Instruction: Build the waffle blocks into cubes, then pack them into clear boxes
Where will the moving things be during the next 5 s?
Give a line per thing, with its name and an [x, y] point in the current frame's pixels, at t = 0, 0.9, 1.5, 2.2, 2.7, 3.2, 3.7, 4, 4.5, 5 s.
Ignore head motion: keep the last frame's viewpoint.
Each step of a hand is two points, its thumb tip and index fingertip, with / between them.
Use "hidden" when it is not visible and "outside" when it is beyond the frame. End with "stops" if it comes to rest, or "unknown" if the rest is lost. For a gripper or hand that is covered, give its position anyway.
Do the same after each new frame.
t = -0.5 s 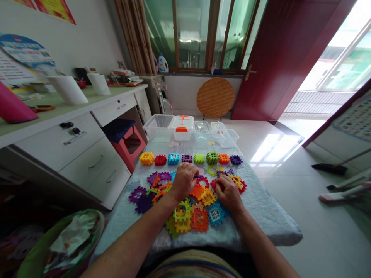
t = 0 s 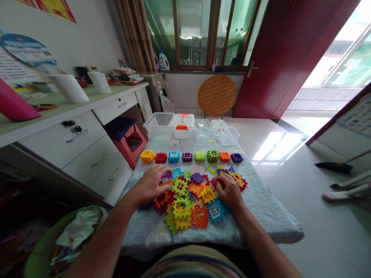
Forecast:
dark purple solid waffle block: [198, 178] [198, 178] [198, 178] [197, 169] [199, 174] [198, 176] [198, 176] [197, 177] [202, 169] [239, 154]
dark purple solid waffle block: [181, 183] [181, 183] [181, 183] [181, 183] [189, 178] [190, 179] [190, 178] [189, 178] [196, 170] [237, 155]
left hand: [170, 185]/[173, 174] [162, 196]/[164, 181] [173, 179]/[171, 170] [153, 173]/[154, 175] stops
right hand: [218, 182]/[216, 184] [218, 182]/[216, 184] [208, 183]/[205, 179] [201, 177]/[190, 167] [205, 182]/[191, 174] [205, 184]/[192, 175] [203, 184]/[193, 175] [203, 184]/[192, 176] [207, 177]/[198, 167] [242, 160]/[237, 151]

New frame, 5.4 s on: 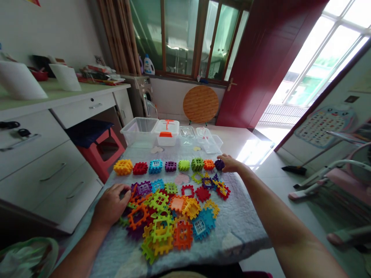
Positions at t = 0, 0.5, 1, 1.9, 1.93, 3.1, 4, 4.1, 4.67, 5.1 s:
dark purple open waffle block: [208, 183] [208, 183] [207, 182] [221, 162] stops
red waffle block with white window: [223, 192] [223, 192] [223, 192] [223, 192] [223, 192] [223, 192] [223, 192] [223, 192] [220, 199] [211, 190]
yellow waffle block: [220, 187] [220, 187] [220, 187] [220, 187] [220, 187] [218, 187] [231, 184] [231, 184] [229, 185] [227, 186]
right hand: [223, 171]/[216, 159] [222, 171]/[216, 162] [210, 190]/[205, 178] [225, 166]/[219, 158] [225, 166]/[219, 158] [216, 187]/[216, 184] [225, 182]/[224, 181] [225, 184]/[225, 180] [216, 200]/[215, 190] [209, 186]/[210, 187]

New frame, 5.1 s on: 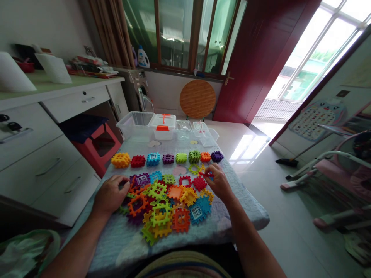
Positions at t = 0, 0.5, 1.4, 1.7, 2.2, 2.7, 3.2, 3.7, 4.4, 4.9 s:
red waffle block with white window: [206, 175] [199, 182] [195, 181] [166, 188] [166, 188] [166, 188] [167, 187] [141, 153] [139, 158] [140, 159]
left hand: [129, 182]/[129, 183] [129, 182]/[129, 183] [128, 182]/[128, 183] [121, 178]/[122, 179] [157, 188]/[159, 176] [167, 193]/[170, 178] [162, 195]/[166, 185] [138, 162]/[141, 150] [133, 166]/[139, 154] [133, 167]/[139, 159]
right hand: [206, 176]/[206, 177] [203, 188]/[197, 181] [198, 187]/[192, 178] [169, 196]/[164, 182] [172, 196]/[163, 176] [178, 190]/[175, 168] [199, 173]/[196, 168] [205, 172]/[203, 167] stops

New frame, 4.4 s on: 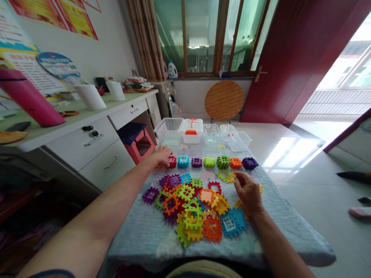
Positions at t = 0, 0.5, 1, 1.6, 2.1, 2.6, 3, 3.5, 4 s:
green lattice waffle block: [197, 183] [197, 183] [197, 183] [199, 181] [220, 158] [226, 157] stops
left hand: [167, 167]/[171, 157] [167, 168]/[171, 161] [179, 167]/[184, 156] [198, 187]/[200, 176] [220, 165]/[221, 156] [225, 163]/[225, 156] [220, 161]/[220, 150] [183, 203]/[189, 189] [189, 194]/[192, 183]

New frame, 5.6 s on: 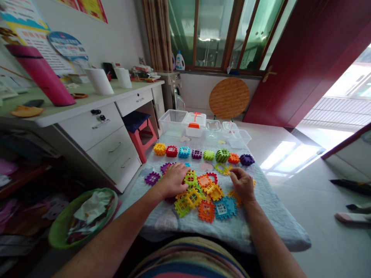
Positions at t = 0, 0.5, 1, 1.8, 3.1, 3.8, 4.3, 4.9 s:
lime window waffle block: [190, 178] [192, 179] [192, 178] [211, 152] stops
orange solid waffle block: [204, 181] [204, 181] [204, 181] [204, 181] [206, 179] [227, 170] [229, 173] [242, 155]
left hand: [186, 185]/[190, 173] [190, 186]/[190, 177] [189, 186]/[189, 177] [207, 157]/[210, 149] [201, 177]/[203, 177] [220, 169]/[223, 169] [225, 172]/[224, 171] [164, 160]/[163, 160]
right hand: [232, 173]/[230, 172] [232, 173]/[230, 173] [232, 174]/[229, 173] [232, 174]/[230, 173] [233, 172]/[231, 171] [226, 177]/[224, 167] [236, 179]/[226, 169] [243, 161]/[238, 150]

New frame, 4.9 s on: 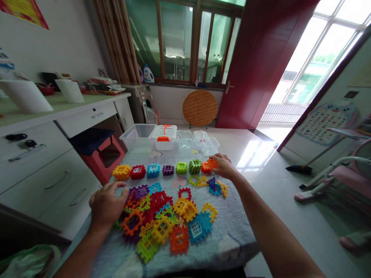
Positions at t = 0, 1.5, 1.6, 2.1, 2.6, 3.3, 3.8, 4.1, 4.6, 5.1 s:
orange solid waffle block: [212, 164] [205, 167] stops
purple waffle block with window: [141, 192] [141, 192] [141, 192] [141, 192] [129, 197] [142, 194] [144, 195] [123, 193] [125, 195] [127, 191]
left hand: [125, 187]/[124, 186] [122, 191]/[123, 192] [119, 190]/[122, 191] [140, 198]/[138, 186] [135, 195]/[137, 197] [141, 197]/[145, 195] [142, 194]/[145, 192] [125, 191]/[123, 191] [125, 195]/[127, 194] [126, 191]/[128, 191]
right hand: [214, 169]/[209, 159] [197, 191]/[193, 186] [198, 190]/[194, 187] [200, 190]/[197, 190] stops

